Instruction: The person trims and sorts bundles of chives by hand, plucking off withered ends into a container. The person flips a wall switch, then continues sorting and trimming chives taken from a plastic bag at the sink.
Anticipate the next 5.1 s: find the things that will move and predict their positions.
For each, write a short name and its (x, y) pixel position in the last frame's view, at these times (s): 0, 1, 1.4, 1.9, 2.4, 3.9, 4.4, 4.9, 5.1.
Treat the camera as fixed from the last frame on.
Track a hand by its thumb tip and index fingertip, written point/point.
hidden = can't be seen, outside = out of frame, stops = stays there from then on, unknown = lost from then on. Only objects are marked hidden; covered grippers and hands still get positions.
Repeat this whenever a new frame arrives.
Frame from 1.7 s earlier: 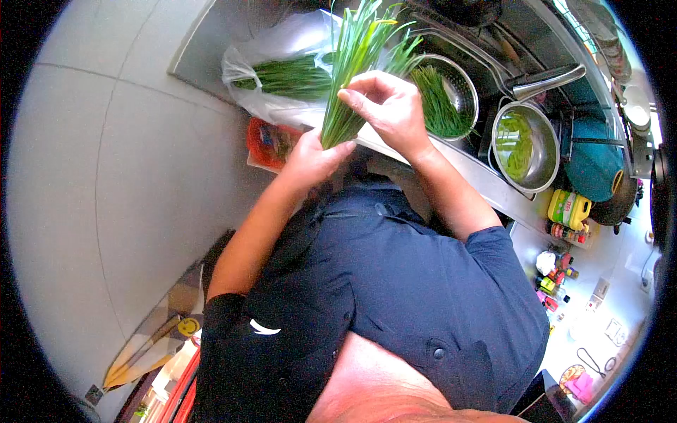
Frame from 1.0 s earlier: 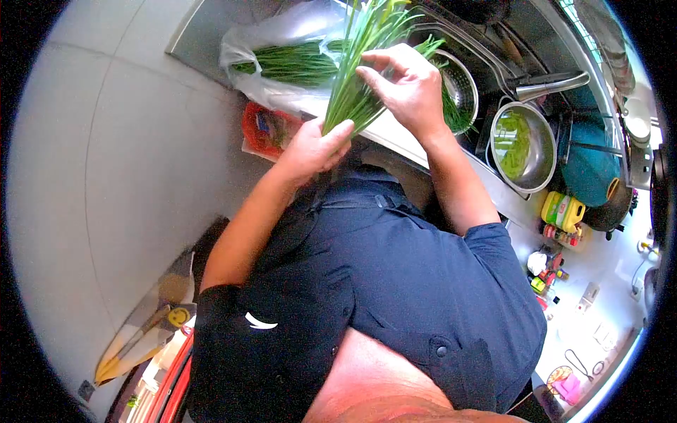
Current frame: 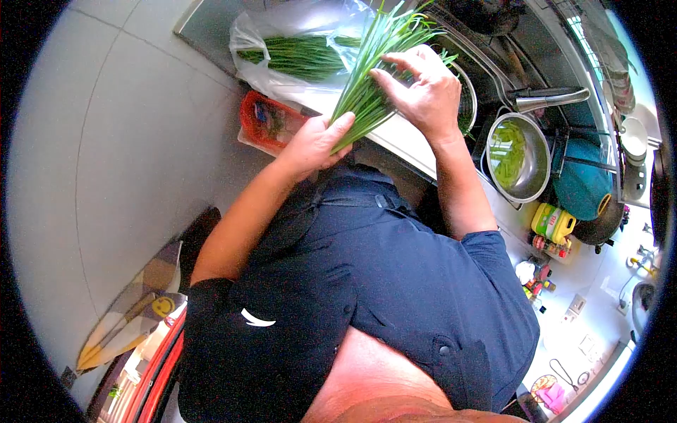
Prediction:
bunch of green chives: (378, 72) (380, 61) (377, 62) (372, 60) (366, 57) (338, 56) (312, 62) (158, 134) (150, 160)
yellowed chive leaf: hidden hidden hidden (385, 61) (390, 71) (369, 103) (325, 126) hidden hidden
left hand: (350, 114)/(356, 131) (353, 115)/(349, 128) (351, 115)/(345, 131) (349, 114)/(347, 124) (342, 110)/(346, 118) (320, 110)/(323, 122) (293, 128)/(297, 137) (169, 187)/(178, 185) (162, 206)/(174, 205)
right hand: (377, 75)/(389, 60) (391, 57)/(391, 57) (393, 65)/(391, 60) (377, 75)/(378, 73) (377, 80)/(375, 78) (347, 101)/(348, 96) (312, 111)/(316, 105) (289, 143)/(291, 139) (280, 141)/(284, 126)

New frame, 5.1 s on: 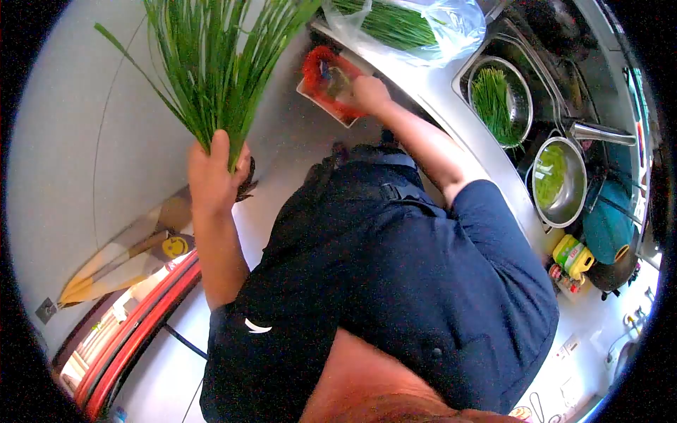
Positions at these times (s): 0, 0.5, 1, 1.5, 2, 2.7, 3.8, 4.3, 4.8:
bunch of green chives: (216, 74) (279, 61) (466, 86) (508, 110) (511, 121) (517, 132) (515, 154) (522, 148) (541, 101)
left hand: (215, 127)/(229, 129) (266, 129)/(275, 129) (421, 129)/(419, 129) (474, 138)/(461, 136) (471, 141)/(461, 140) (468, 148)/(461, 148) (469, 159)/(464, 151) (477, 152)/(477, 141) (495, 113)/(495, 96)
right hand: (345, 100)/(352, 87) (365, 99)/(366, 92) (548, 145)/(542, 138) (606, 174)/(610, 170) (597, 148)/(601, 141) (601, 140)/(602, 128) (575, 144)/(572, 136) (581, 127)/(580, 119) (537, 165)/(531, 165)

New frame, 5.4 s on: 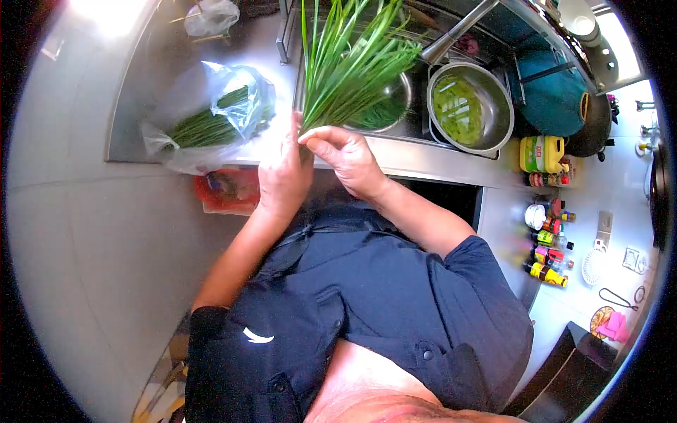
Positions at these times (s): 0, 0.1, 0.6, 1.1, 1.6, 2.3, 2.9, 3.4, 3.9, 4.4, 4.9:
bunch of green chives: (341, 74) (337, 74) (312, 97) (291, 98) (284, 107) (171, 226) (182, 322) outside outside outside outside
left hand: (307, 147)/(291, 113) (308, 149)/(285, 115) (318, 171)/(319, 147) (301, 163)/(299, 168) (298, 160)/(295, 168) (213, 278)/(207, 267) (244, 356)/(240, 348) (299, 418)/(305, 414) outside outside outside
right hand: (309, 145)/(299, 145) (309, 143)/(299, 142) (305, 149)/(297, 152) (323, 149)/(317, 152) (317, 158)/(313, 150) (254, 196)/(253, 192) (222, 193)/(219, 186) (227, 267)/(229, 258) (243, 389)/(244, 378) (207, 406)/(207, 403) outside

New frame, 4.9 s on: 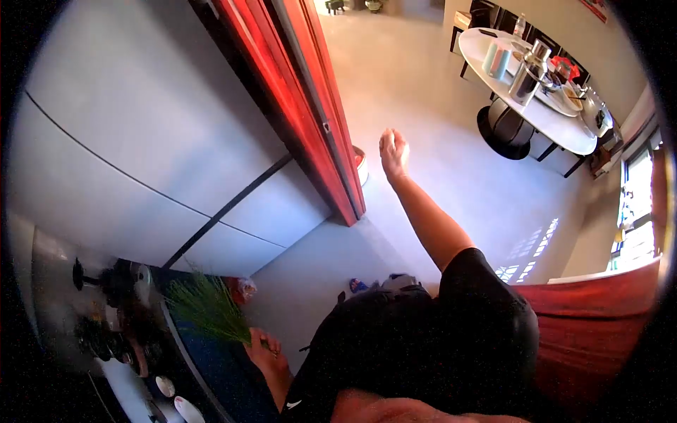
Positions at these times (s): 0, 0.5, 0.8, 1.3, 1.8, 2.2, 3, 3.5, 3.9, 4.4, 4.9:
bunch of green chives: (209, 310) (206, 274) (215, 266) (230, 263) (228, 271) (228, 261) (242, 302) (250, 388) outside outside outside
left hand: (248, 331)/(250, 329) (249, 287)/(258, 283) (263, 278)/(274, 275) (278, 271)/(294, 263) (278, 277)/(288, 270) (276, 269)/(287, 262) (289, 271)/(295, 280) (285, 360)/(296, 360) outside outside outside
right hand: (387, 129)/(382, 142) (353, 49)/(348, 56) (322, 37)/(314, 35) (309, 31)/(298, 30) (309, 34)/(299, 29) (307, 34)/(297, 29) (323, 29)/(315, 31) (261, 300)/(264, 309) outside outside outside

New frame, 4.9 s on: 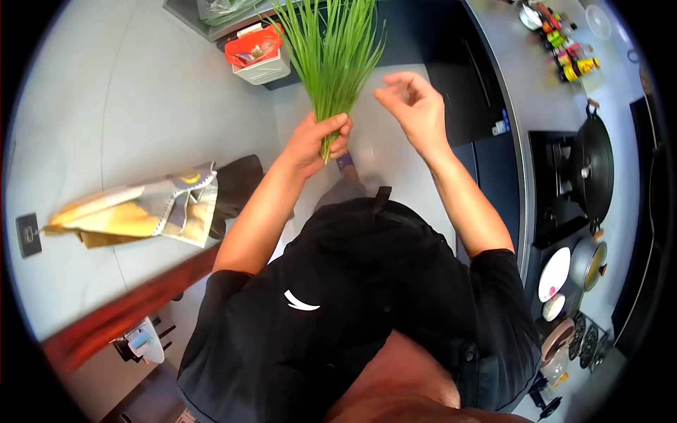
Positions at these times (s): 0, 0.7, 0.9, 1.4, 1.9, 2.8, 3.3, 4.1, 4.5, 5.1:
bunch of green chives: (330, 61) outside outside outside (207, 10) (194, 40) (195, 27) (198, 20) (197, 20) (194, 26)
left hand: (342, 115)/(344, 119) (268, 15)/(268, 18) (268, 2)/(267, 5) (251, 4)/(251, 7) (233, 19)/(231, 21) (219, 41)/(219, 43) (218, 32)/(220, 34) (220, 25)/(221, 27) (221, 25)/(222, 27) (220, 30)/(219, 32)
right hand: (377, 96)/(378, 82) outside outside outside (224, 2)/outside (251, 29)/(252, 31) outside outside outside outside

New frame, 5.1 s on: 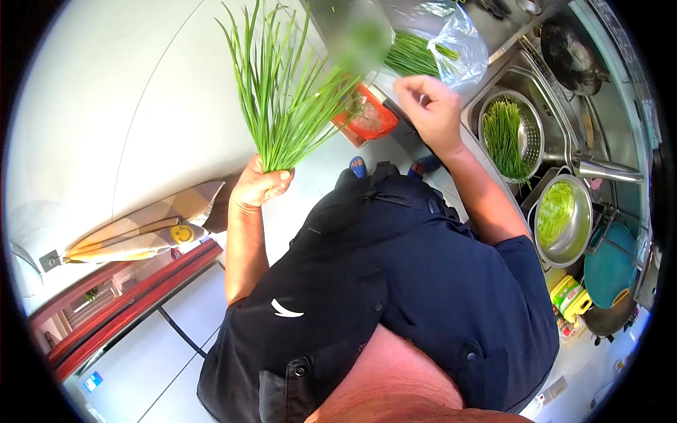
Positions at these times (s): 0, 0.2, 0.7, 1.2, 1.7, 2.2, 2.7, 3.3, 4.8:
bunch of green chives: (279, 104) (269, 111) (274, 109) (296, 101) (298, 98) (295, 96) (293, 95) (290, 97) (280, 102)
left hand: (286, 174)/(286, 168) (280, 180)/(281, 173) (279, 178)/(286, 169) (294, 175)/(301, 163) (295, 172)/(303, 161) (291, 168)/(296, 160) (290, 167)/(296, 158) (293, 162)/(290, 163) (285, 169)/(283, 168)
right hand: (402, 86)/(402, 84) (371, 108)/(371, 106) (385, 82)/(384, 78) (384, 79)/(384, 61) (386, 79)/(384, 68) (391, 71)/(389, 64) (396, 74)/(393, 70) (399, 82)/(397, 78) (386, 96)/(380, 87)

